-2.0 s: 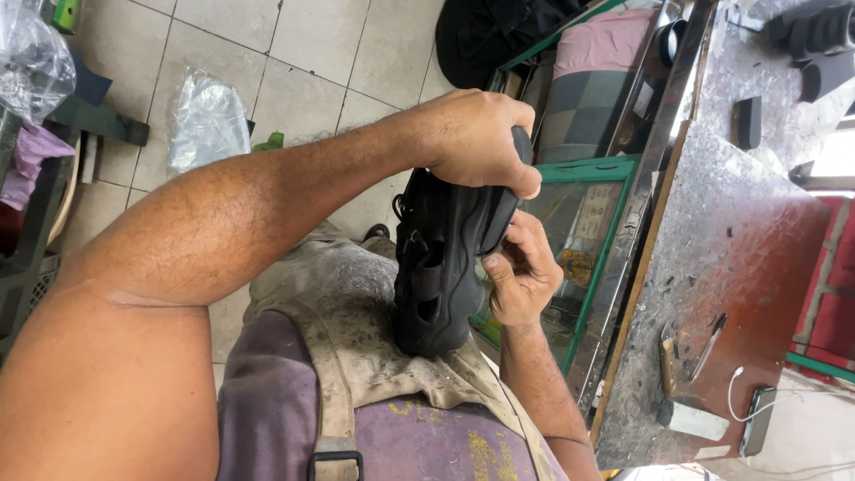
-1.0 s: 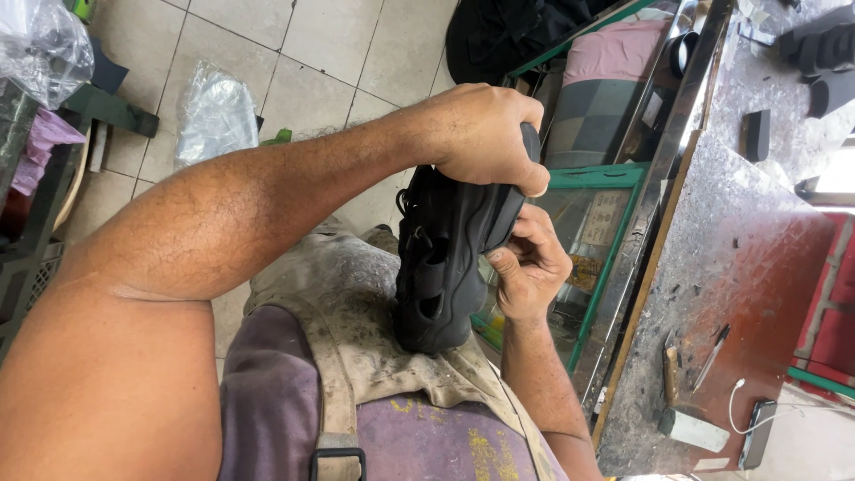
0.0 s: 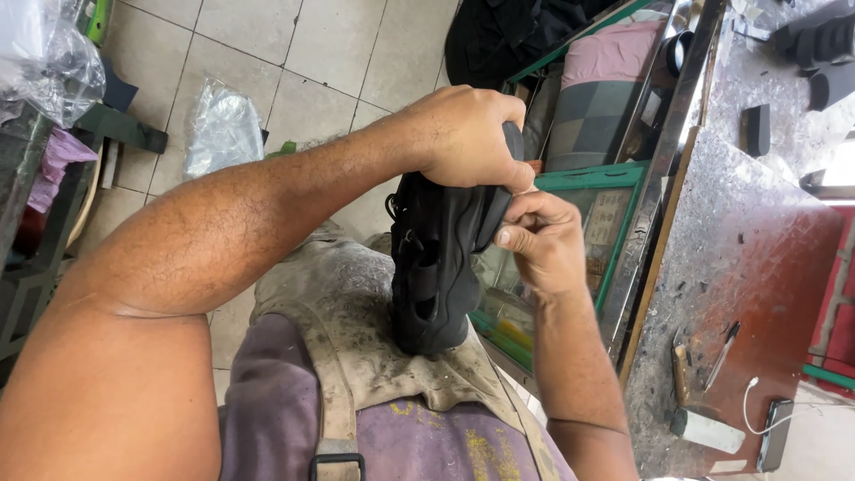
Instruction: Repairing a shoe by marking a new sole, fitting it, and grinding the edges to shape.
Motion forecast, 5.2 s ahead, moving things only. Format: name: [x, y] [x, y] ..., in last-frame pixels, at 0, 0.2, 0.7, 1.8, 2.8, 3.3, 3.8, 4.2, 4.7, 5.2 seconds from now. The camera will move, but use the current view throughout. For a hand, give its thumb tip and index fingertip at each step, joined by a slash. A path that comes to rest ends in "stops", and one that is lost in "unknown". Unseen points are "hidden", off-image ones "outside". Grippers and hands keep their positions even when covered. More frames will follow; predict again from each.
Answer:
black chunky-soled shoe: [444, 247] [439, 253] [438, 258] [446, 254] [356, 151] [469, 175] [731, 243] [814, 262] outside [838, 286]
U-shaped black rubber heel piece: [498, 200] [501, 204] [498, 212] [466, 196] [293, 111] [407, 128] [635, 178] [715, 193] [747, 169] [686, 252]
wooden-handled knife: [681, 369] [681, 369] [681, 369] [681, 369] [681, 369] [681, 369] [681, 369] [681, 369] [681, 369] [660, 353]
left hand: [530, 178]/[518, 128] [523, 179]/[521, 141] [520, 199]/[519, 164] [498, 181]/[492, 152] [268, 80]/[246, 54] [394, 93]/[385, 68] [640, 150]/[641, 127] [721, 171]/[739, 138] [733, 163]/[750, 138] [659, 249]/[694, 239]
right hand: [495, 239]/[508, 222] [501, 240]/[509, 218] [507, 262]/[504, 228] [463, 255]/[476, 213] [437, 177]/[449, 105] [503, 225]/[518, 164] [671, 296]/[687, 244] [713, 318]/[752, 287] [726, 297]/[778, 307] [642, 385]/[656, 369]

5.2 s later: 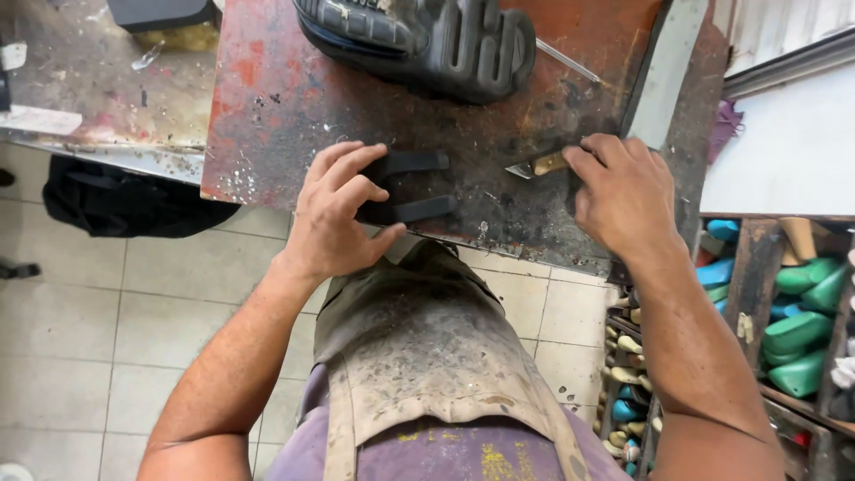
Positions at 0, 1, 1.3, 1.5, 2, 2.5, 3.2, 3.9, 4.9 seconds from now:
U-shaped black rubber heel piece: [401, 187] [499, 170] [539, 141] [543, 146] [559, 166] [558, 165] [559, 172] stops
wooden-handled knife: [548, 163] [601, 203] [566, 231] [591, 212] [533, 206] [520, 202] [509, 203] [504, 202] [515, 212]
left hand: [400, 222]/[381, 195] [486, 219]/[477, 221] [514, 157]/[529, 154] [527, 169]/[523, 141] [528, 195]/[524, 155] [535, 188]/[523, 155] [530, 191]/[533, 151] [525, 194]/[528, 169] [530, 195]/[538, 156]
right hand: [589, 187]/[570, 159] [600, 226]/[591, 194] [576, 238]/[574, 214] [594, 219]/[598, 199] [539, 211]/[551, 197] [529, 212]/[547, 198] [520, 213]/[529, 198] [519, 204]/[532, 215] [534, 225]/[537, 223]

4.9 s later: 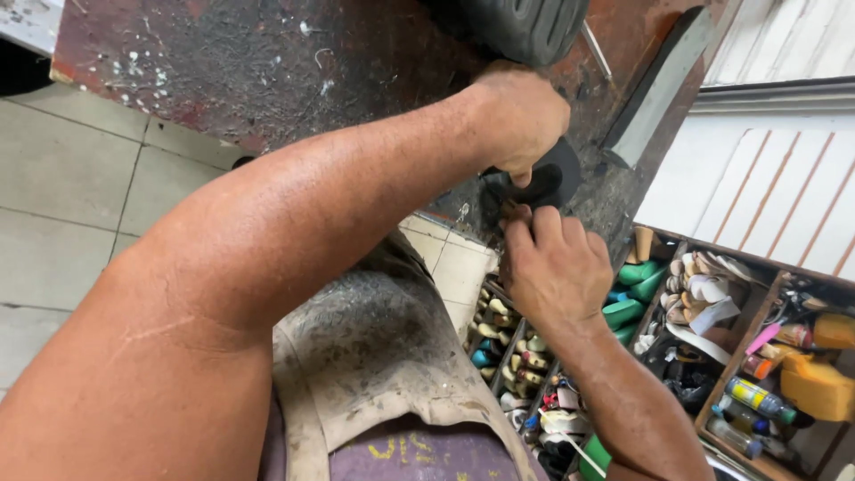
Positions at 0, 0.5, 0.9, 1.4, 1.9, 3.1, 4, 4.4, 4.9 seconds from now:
black chunky-soled shoe: [510, 23] [510, 23] [510, 23] [510, 23] [510, 23] outside [450, 308] [412, 357] [363, 405]
U-shaped black rubber heel piece: [548, 176] [544, 175] [547, 178] [551, 193] [540, 180] [664, 47] [571, 170] [462, 245] [394, 345]
wooden-handled knife: [510, 211] [526, 227] [599, 208] [578, 168] [545, 143] [562, 165] stops
left hand: [517, 189]/[530, 147] [519, 186]/[527, 140] [528, 184]/[512, 147] [512, 185]/[536, 185] [525, 167]/[515, 129] outside [548, 253]/[545, 166] [440, 301]/[422, 228] [368, 431]/[293, 328]
right hand: [522, 227]/[525, 225] [522, 238]/[542, 229] [598, 222]/[616, 202] [568, 178]/[591, 165] [539, 156]/[556, 133] [650, 93]/[727, 4] [581, 156]/[648, 58] [509, 242]/[450, 173] [398, 365]/[354, 294]

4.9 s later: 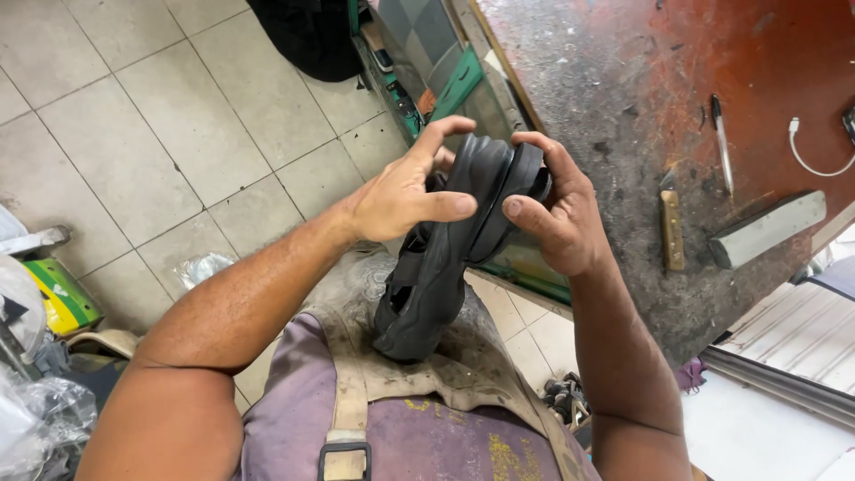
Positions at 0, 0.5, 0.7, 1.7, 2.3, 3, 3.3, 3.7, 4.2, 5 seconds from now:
black chunky-soled shoe: [441, 251] [362, 196] [322, 202] [410, 291] [445, 289] [399, 301] [371, 321] [369, 327] [376, 334] [360, 344]
U-shaped black rubber heel piece: [513, 194] [437, 165] [412, 153] [419, 215] [466, 185] [455, 251] [441, 272] [454, 264] [458, 273] [392, 261]
left hand: [473, 210]/[475, 125] [393, 258]/[348, 137] [372, 294]/[362, 211] [441, 170]/[466, 138] [473, 200]/[513, 150] [481, 204]/[468, 157] [467, 230]/[475, 165] [416, 280]/[474, 203] [442, 273]/[486, 192] [387, 236]/[444, 188]
right hand: [510, 203]/[518, 138] [424, 233]/[455, 124] [394, 235]/[420, 135] [470, 257]/[473, 191] [526, 241]/[510, 206] [477, 275]/[515, 155] [435, 293]/[491, 173] [450, 315]/[493, 193] [467, 321]/[555, 214] [418, 313]/[446, 236]

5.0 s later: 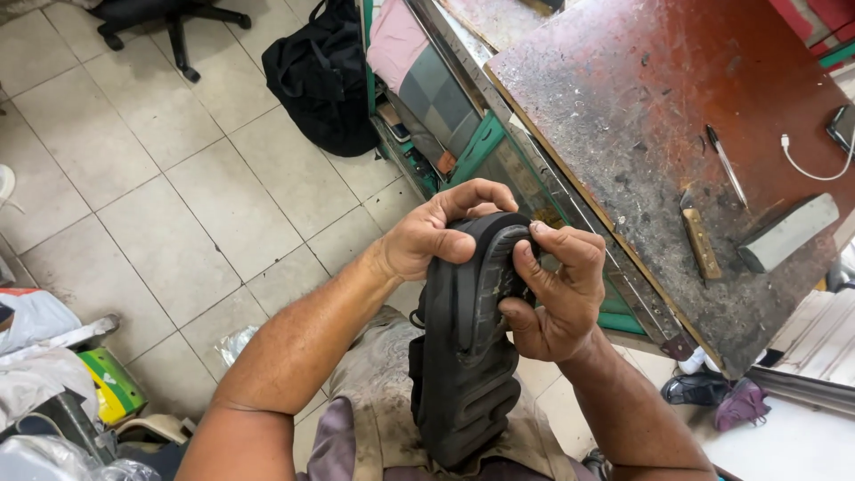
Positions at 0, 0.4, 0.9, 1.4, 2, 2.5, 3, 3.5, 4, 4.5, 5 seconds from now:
black chunky-soled shoe: [465, 341] [459, 317] [462, 325] [465, 319] [473, 319] [457, 318] [449, 322] [422, 321] [407, 331] [422, 344] [436, 345]
U-shaped black rubber heel piece: [474, 274] [485, 248] [506, 257] [499, 246] [499, 246] [487, 246] [496, 253] [460, 258] [435, 263] [478, 286] [491, 285]
left hand: [469, 252]/[507, 211] [487, 218]/[502, 186] [515, 222]/[492, 197] [505, 215]/[484, 194] [498, 211]/[477, 201] [495, 211]/[476, 188] [492, 242]/[506, 204] [451, 242]/[462, 204] [428, 252]/[439, 218] [449, 271]/[484, 240] [473, 276]/[502, 252]
right hand: [504, 314]/[518, 246] [499, 270]/[512, 202] [520, 271]/[515, 209] [494, 317]/[504, 194] [503, 303]/[524, 201] [481, 307]/[490, 217] [499, 309]/[483, 258] [493, 354]/[479, 281] [464, 334]/[456, 296] [500, 279]/[520, 207] [506, 286]/[521, 214]

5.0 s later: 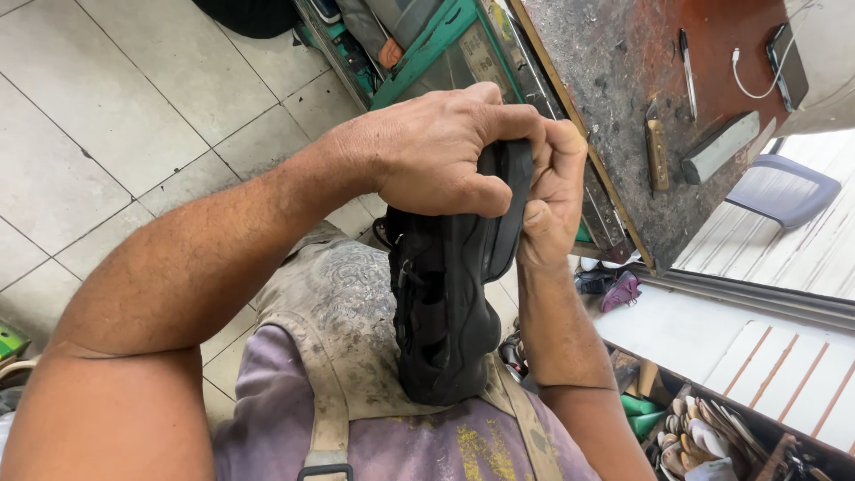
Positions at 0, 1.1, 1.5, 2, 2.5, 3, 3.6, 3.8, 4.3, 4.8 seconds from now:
black chunky-soled shoe: [449, 278] [479, 235] [464, 226] [484, 237] [478, 236] [440, 234] [442, 232] [458, 192] [400, 146] [387, 157]
U-shaped black rubber heel piece: [512, 211] [526, 148] [496, 97] [515, 109] [506, 116] [460, 145] [443, 127] [456, 100] [422, 158] [436, 149]
left hand: [504, 202]/[525, 172] [567, 175]/[504, 110] [498, 146]/[501, 90] [502, 156]/[509, 105] [487, 153]/[495, 110] [413, 134]/[424, 106] [399, 135]/[401, 84] [466, 157]/[434, 58] [428, 165]/[418, 136] [382, 198]/[360, 114]
right hand: [535, 212]/[539, 127] [520, 250]/[529, 187] [522, 207]/[595, 132] [538, 207]/[559, 108] [559, 215]/[539, 115] [514, 185]/[496, 90] [478, 180]/[469, 117] [469, 159]/[493, 102] [440, 157]/[453, 146] [455, 169]/[449, 121]

